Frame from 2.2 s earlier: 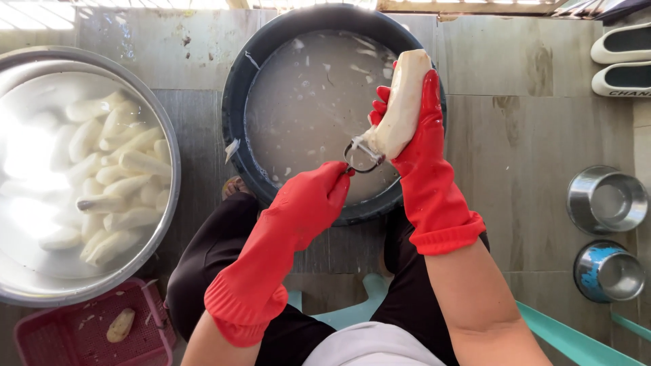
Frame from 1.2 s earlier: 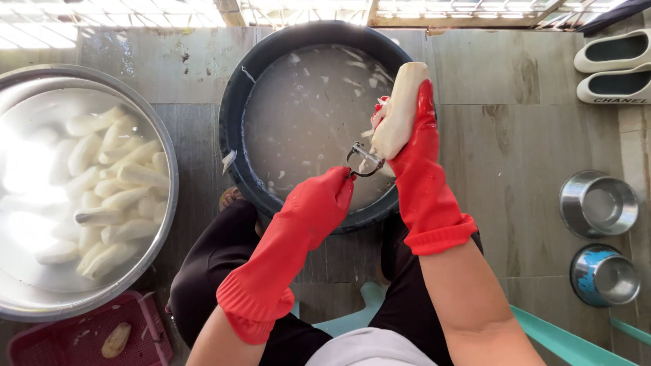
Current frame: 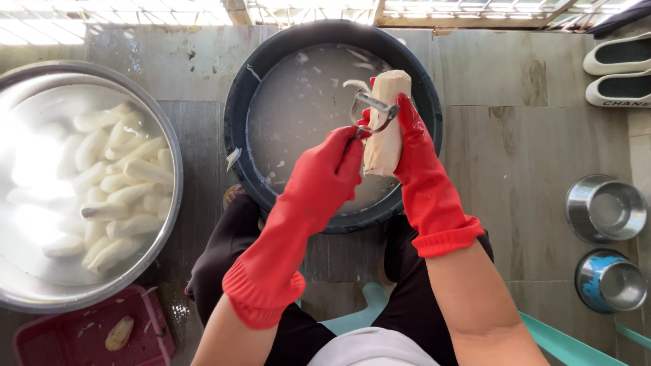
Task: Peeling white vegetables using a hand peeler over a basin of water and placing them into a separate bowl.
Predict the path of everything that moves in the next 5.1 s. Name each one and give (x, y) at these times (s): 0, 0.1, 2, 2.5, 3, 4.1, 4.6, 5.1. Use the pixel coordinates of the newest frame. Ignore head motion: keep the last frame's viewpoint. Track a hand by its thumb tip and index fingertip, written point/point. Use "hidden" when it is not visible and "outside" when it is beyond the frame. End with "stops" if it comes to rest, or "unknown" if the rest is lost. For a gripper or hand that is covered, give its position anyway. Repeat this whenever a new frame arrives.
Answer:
white root vegetable: (387, 123) (384, 124) (395, 117) (402, 112) (398, 112) (416, 108) (407, 118) (413, 115)
metal Y-shaped hand peeler: (366, 122) (371, 121) (360, 138) (361, 158) (368, 157) (364, 166) (369, 158) (380, 148)
left hand: (354, 145)/(361, 140) (359, 145)/(364, 140) (348, 157)/(358, 159) (351, 171)/(349, 185) (354, 173)/(356, 176) (355, 178)/(355, 190) (361, 173)/(365, 183) (369, 169)/(381, 171)
right hand: (408, 95)/(373, 97) (407, 96)/(371, 100) (402, 115)/(382, 101) (408, 114)/(402, 95) (426, 85)/(403, 73) (446, 86)/(421, 67) (405, 141)/(398, 128) (437, 98)/(399, 78)

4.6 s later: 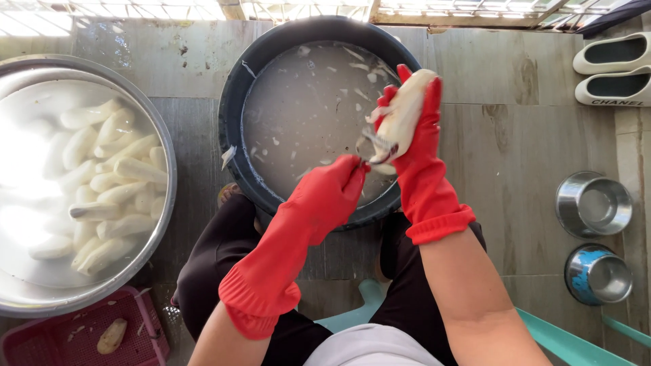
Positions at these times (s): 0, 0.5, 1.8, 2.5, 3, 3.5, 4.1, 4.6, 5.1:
white root vegetable: (405, 115) (410, 112) (420, 116) (411, 116) (414, 116) (414, 115) (388, 119) (368, 133) (383, 121)
metal Y-shaped hand peeler: (368, 156) (379, 145) (367, 159) (382, 151) (368, 149) (361, 153) (343, 130) (357, 130) (344, 160)
left hand: (360, 171)/(364, 181) (369, 167)/(380, 169) (358, 177)/(358, 170) (372, 167)/(372, 158) (358, 171)/(357, 161) (349, 168)/(349, 159) (335, 146)/(340, 142) (346, 150)/(348, 143) (335, 173)/(335, 185)
right hand: (403, 138)/(395, 125) (435, 95)/(396, 75) (447, 86)/(427, 89) (437, 114)/(417, 97) (443, 94)/(425, 93) (438, 104)/(427, 95) (407, 93)/(381, 90) (383, 107)/(366, 100) (407, 112)/(384, 94)

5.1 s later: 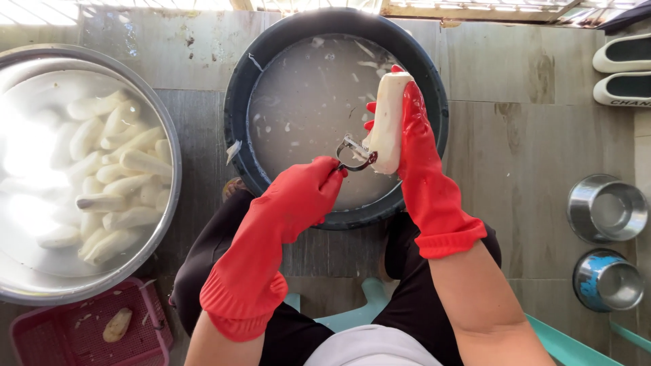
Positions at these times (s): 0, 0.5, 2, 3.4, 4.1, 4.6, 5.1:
white root vegetable: (390, 122) (374, 134) (392, 117) (386, 121) (394, 114) (389, 115) (377, 124)
metal Y-shaped hand peeler: (348, 162) (361, 134) (362, 150) (368, 128) (372, 145) (365, 145) (357, 125)
left hand: (338, 174)/(337, 186) (354, 154)/(355, 146) (356, 173)/(353, 165) (357, 152)/(357, 137) (362, 165)/(364, 155) (356, 167)/(357, 155) (351, 152)/(351, 139)
right hand: (415, 113)/(391, 93) (386, 108)/(370, 101) (411, 103)/(397, 91) (408, 85)/(375, 90) (421, 85)/(400, 74) (420, 83)/(384, 81) (395, 87)/(361, 89)

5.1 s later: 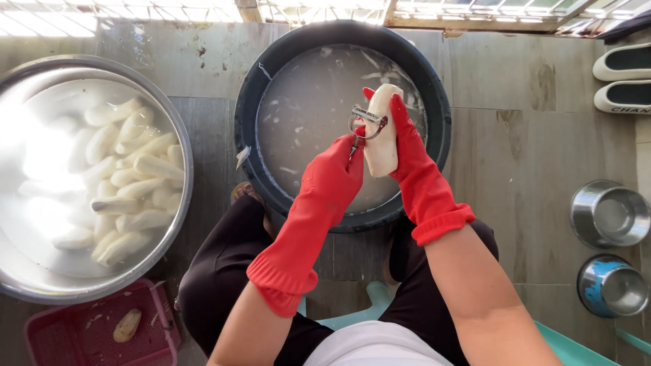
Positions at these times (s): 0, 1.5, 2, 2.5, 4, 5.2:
white root vegetable: (381, 130) (356, 187) (344, 166) (360, 172) (362, 172) (373, 162)
metal Y-shaped hand peeler: (362, 131) (314, 185) (318, 156) (338, 159) (345, 160) (319, 124)
left hand: (357, 157)/(357, 145) (315, 195)/(313, 192) (315, 143)/(299, 165) (339, 126)/(317, 147) (350, 130)/(330, 143) (317, 103)/(303, 122)
right hand: (398, 95)/(366, 97) (342, 181)/(351, 189) (333, 174)/(335, 154) (349, 185)/(333, 151) (360, 191)/(353, 149) (375, 174)/(352, 150)

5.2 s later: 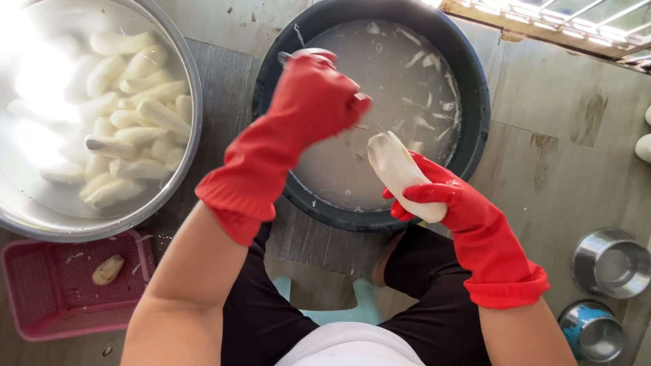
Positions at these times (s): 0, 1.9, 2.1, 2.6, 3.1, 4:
white root vegetable: (405, 177) (423, 183) (432, 177) (429, 175) (400, 177) (403, 177)
metal Y-shaped hand peeler: (356, 119) (376, 136) (352, 109) (355, 99) (382, 139) (380, 150)
left hand: (361, 95)/(338, 112) (385, 91)/(347, 121) (354, 68)/(326, 101) (360, 65)/(335, 100) (393, 106)/(380, 142) (392, 90)/(360, 114)
right hand: (406, 193)/(384, 155) (452, 179)/(410, 154) (430, 165)/(405, 168) (459, 169)/(421, 190) (424, 147)/(382, 170) (398, 194)/(385, 146)

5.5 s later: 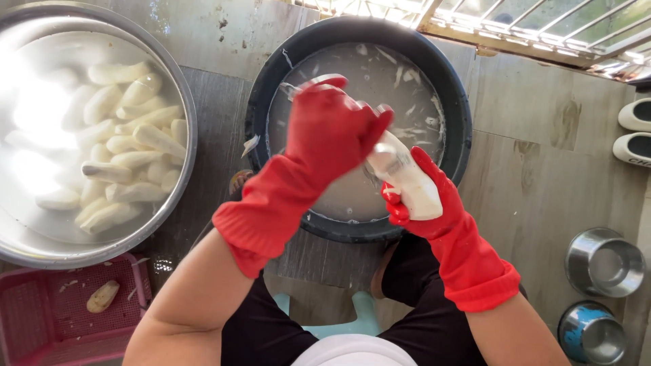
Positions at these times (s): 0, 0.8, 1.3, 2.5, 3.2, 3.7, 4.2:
white root vegetable: (407, 177) (418, 173) (422, 169) (394, 132) (399, 134) (404, 130) (402, 128)
metal Y-shaped hand peeler: (373, 150) (333, 114) (342, 116) (363, 129) (368, 187) (377, 158) (376, 142)
left hand: (384, 108)/(357, 125) (341, 71)/(318, 102) (354, 77)/(325, 108) (355, 154)/(354, 141) (355, 197)/(359, 195) (365, 174)/(368, 169) (367, 163)/(370, 156)
right hand: (426, 158)/(389, 170) (433, 150)/(393, 167) (431, 149)/(427, 195) (429, 122)/(388, 124) (434, 122)/(388, 125) (433, 119)/(391, 119) (430, 110)/(393, 115)

